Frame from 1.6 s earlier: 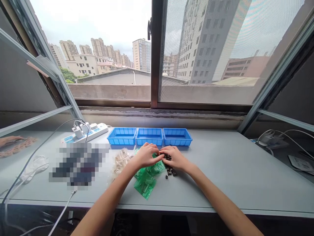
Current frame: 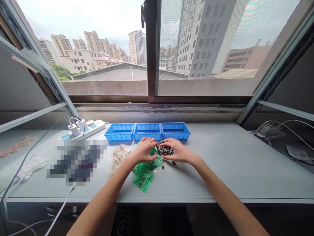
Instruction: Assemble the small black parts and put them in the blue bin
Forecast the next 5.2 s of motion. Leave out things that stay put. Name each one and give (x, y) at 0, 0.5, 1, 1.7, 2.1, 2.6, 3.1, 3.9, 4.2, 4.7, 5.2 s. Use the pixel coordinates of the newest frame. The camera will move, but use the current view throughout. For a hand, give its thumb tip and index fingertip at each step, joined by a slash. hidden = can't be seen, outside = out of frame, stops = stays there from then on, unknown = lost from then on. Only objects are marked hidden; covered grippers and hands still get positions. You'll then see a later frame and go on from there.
small black part: hidden hidden hidden (160, 147) (162, 141) (160, 140) (161, 139) (177, 131) (178, 130) stops
left hand: (154, 154)/(158, 151) (156, 152)/(156, 152) (157, 151)/(156, 151) (160, 153)/(162, 153) (161, 151)/(165, 149) (160, 141)/(160, 141) (161, 142)/(162, 140) (158, 142)/(158, 141) (158, 143)/(158, 142) stops
right hand: (164, 157)/(159, 148) (163, 153)/(161, 151) (165, 150)/(162, 145) (162, 149)/(159, 149) (162, 143)/(162, 142) (161, 143)/(160, 141) (163, 141)/(160, 139) (174, 131)/(174, 131) (176, 130)/(176, 130) (179, 131)/(178, 131) (179, 130)/(179, 130)

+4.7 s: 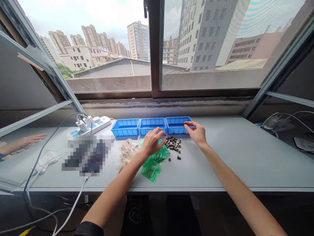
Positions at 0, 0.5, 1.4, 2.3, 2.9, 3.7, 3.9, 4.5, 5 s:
small black part: hidden hidden hidden (169, 150) (168, 135) (169, 133) (179, 125) (183, 123) hidden
left hand: (164, 137)/(165, 136) (165, 138)/(166, 137) (167, 137)/(162, 140) (165, 148)/(164, 151) (169, 140)/(166, 136) (166, 137)/(164, 133) (164, 136)/(162, 138) (165, 137)/(165, 137) (165, 136)/(165, 136)
right hand: (184, 124)/(183, 124) (184, 123)/(183, 124) (181, 125)/(180, 125) (171, 152)/(171, 153) (169, 135)/(167, 132) (169, 132)/(167, 131) (179, 123)/(176, 125) (183, 121)/(182, 124) (176, 128)/(176, 120)

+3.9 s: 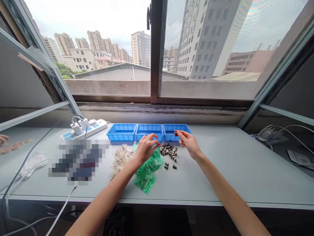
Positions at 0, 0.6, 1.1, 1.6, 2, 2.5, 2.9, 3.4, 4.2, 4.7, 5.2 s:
small black part: (166, 167) (166, 167) (166, 167) (165, 163) (165, 152) (166, 143) (165, 145) (162, 144) (163, 141) (176, 134) (180, 133)
left hand: (160, 144)/(158, 145) (162, 144)/(162, 145) (161, 144)/(162, 143) (161, 145)/(162, 144) (162, 146)/(161, 146) (165, 147)/(165, 144) (165, 147)/(163, 146) (164, 146)/(161, 144) (163, 144)/(162, 142) (164, 146)/(160, 147) (164, 149)/(162, 150)
right hand: (176, 131)/(173, 133) (180, 130)/(180, 132) (173, 137)/(173, 128) (168, 168)/(165, 167) (170, 155)/(166, 153) (165, 145)/(163, 139) (164, 148)/(163, 141) (163, 146)/(162, 143) (163, 144)/(160, 142) (176, 133)/(176, 133) (182, 132)/(183, 132)

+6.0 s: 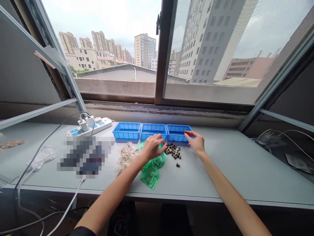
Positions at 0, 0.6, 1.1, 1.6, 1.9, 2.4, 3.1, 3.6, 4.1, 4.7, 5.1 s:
small black part: (178, 165) (178, 165) (178, 165) (178, 165) (178, 165) (178, 165) (175, 163) (174, 157) (169, 157) (168, 149) (169, 141)
left hand: (166, 144)/(163, 146) (165, 142)/(164, 143) (166, 142)/(166, 143) (163, 142)/(163, 136) (161, 140)/(160, 136) (160, 137)/(162, 136) (168, 147)/(164, 149) (167, 148)/(164, 151) (167, 149)/(165, 153) (165, 140)/(166, 142) (169, 143)/(172, 141)
right hand: (184, 133)/(184, 133) (183, 133)/(182, 131) (189, 134)/(193, 131) (188, 134)/(191, 130) (187, 133)/(191, 129) (176, 140)/(176, 140) (175, 164)/(175, 165) (174, 159)/(172, 159) (174, 161)/(169, 161) (170, 153)/(167, 147) (170, 142)/(168, 136)

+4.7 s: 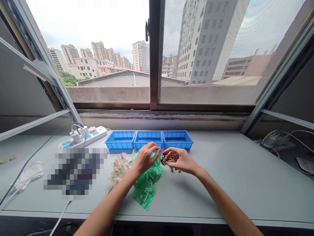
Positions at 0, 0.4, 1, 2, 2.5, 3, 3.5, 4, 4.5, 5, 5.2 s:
small black part: (164, 159) (165, 151) (164, 153) (185, 138) hidden hidden hidden hidden hidden hidden hidden
left hand: (160, 151)/(161, 152) (164, 154)/(167, 151) (165, 156)/(163, 154) (164, 154)/(161, 157) (161, 152)/(159, 158) (155, 149)/(156, 152) (156, 150)/(156, 143) (157, 153)/(156, 143) (158, 152)/(156, 143) (159, 153)/(161, 151) (159, 153)/(161, 151)
right hand: (166, 165)/(163, 158) (164, 153)/(164, 145) (164, 152)/(164, 149) (183, 136)/(183, 138) (179, 142)/(180, 135) (181, 141)/(179, 138) (188, 139)/(191, 134) (180, 142)/(183, 135) (177, 144)/(180, 136) (171, 172)/(166, 154) (172, 170)/(169, 154)

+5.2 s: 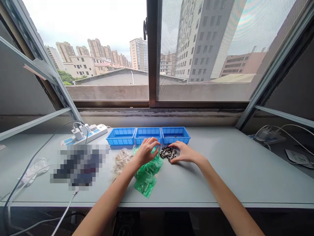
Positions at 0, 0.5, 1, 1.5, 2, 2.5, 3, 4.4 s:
small black part: hidden hidden (172, 152) (175, 155) (171, 152) (163, 148) (162, 147) (182, 134)
left hand: (158, 147)/(160, 146) (158, 148)/(160, 147) (158, 148)/(160, 148) (159, 149)/(160, 149) (161, 152)/(162, 150) (164, 153)/(162, 152) (162, 149)/(162, 149) (160, 152)/(157, 155)
right hand: (171, 163)/(168, 148) (172, 156)/(171, 153) (171, 153)/(170, 154) (173, 156)/(174, 155) (170, 154)/(171, 154) (163, 150)/(162, 147) (162, 152)/(161, 144) (183, 134)/(181, 135)

